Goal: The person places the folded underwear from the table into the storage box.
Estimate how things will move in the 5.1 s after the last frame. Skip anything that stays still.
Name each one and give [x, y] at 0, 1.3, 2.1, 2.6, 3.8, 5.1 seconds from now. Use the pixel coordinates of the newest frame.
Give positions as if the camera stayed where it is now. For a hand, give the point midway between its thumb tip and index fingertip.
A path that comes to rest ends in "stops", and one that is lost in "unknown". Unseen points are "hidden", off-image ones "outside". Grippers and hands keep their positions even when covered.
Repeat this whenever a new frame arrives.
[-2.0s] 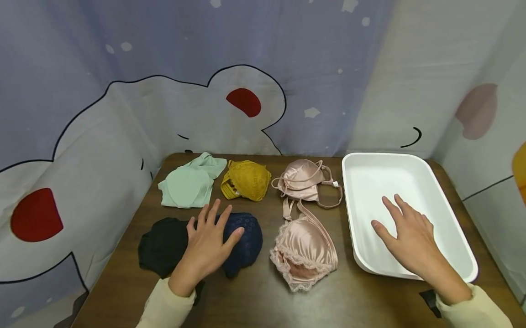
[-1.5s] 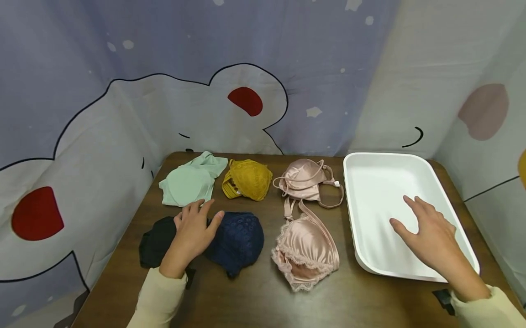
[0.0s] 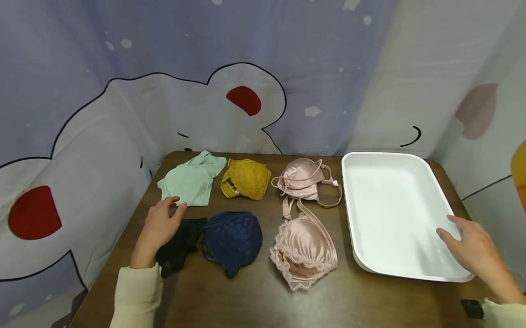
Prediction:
left hand: [181, 199] [161, 181] [164, 182] [168, 181] [173, 185] [159, 170]
right hand: [439, 221] [458, 228] stops

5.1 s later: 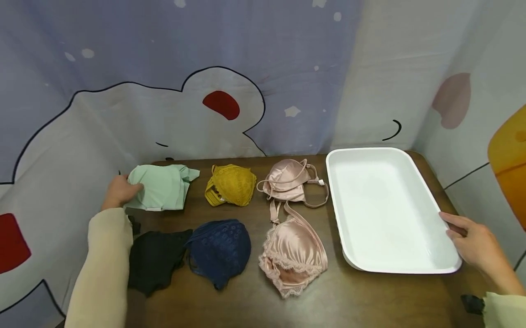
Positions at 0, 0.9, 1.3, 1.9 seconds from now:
mint green folded bra: [160, 187] [159, 171] [169, 165] [186, 160]
left hand: [138, 182] [134, 160] [143, 153] [159, 148]

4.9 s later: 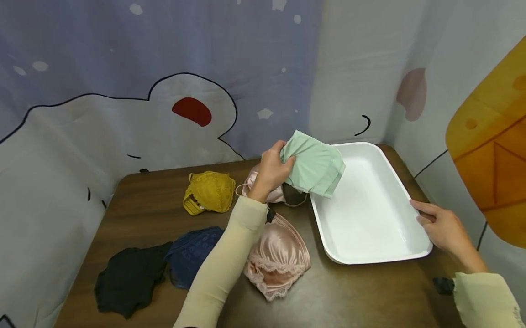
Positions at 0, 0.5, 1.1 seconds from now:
mint green folded bra: [314, 164] [326, 165] [348, 159]
left hand: [289, 150] [301, 151] [324, 140]

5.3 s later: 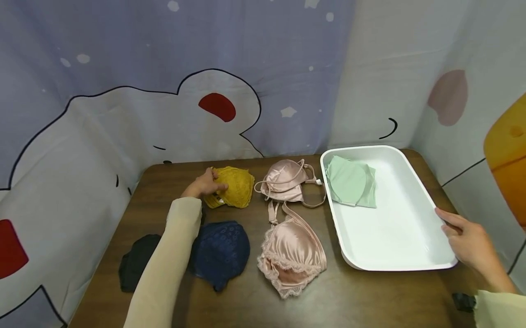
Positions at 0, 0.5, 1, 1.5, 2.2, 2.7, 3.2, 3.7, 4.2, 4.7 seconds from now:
mustard yellow lace bra: [231, 187] [233, 184] [237, 179] [240, 179] [235, 177] [227, 173] [230, 165] [236, 158] [246, 153] [270, 151]
left hand: [220, 180] [221, 182] [217, 179] [223, 169] [224, 162] [220, 157] [221, 149] [226, 142] [235, 137] [260, 137]

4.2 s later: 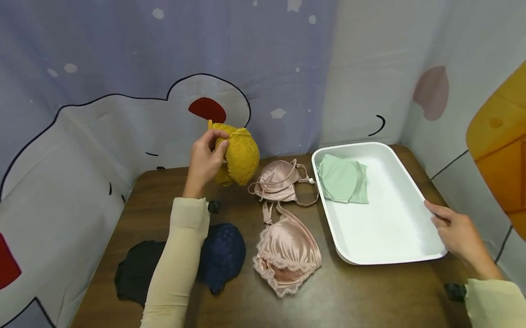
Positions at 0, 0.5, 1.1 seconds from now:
mustard yellow lace bra: [238, 155] [260, 152] [289, 147]
left hand: [226, 140] [250, 139] [279, 137]

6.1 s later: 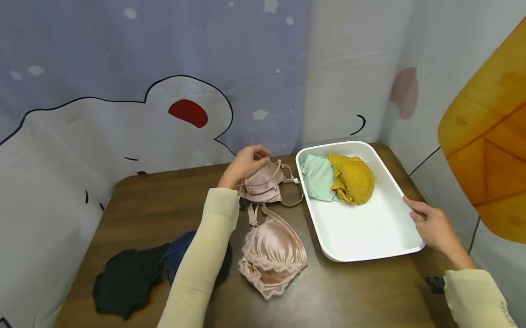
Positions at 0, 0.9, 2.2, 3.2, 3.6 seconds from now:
pink satin bra with thin straps: [263, 182] [264, 182] [261, 172] [246, 151] [256, 147]
left hand: [268, 158] [250, 180] [245, 168] [228, 150] [235, 146]

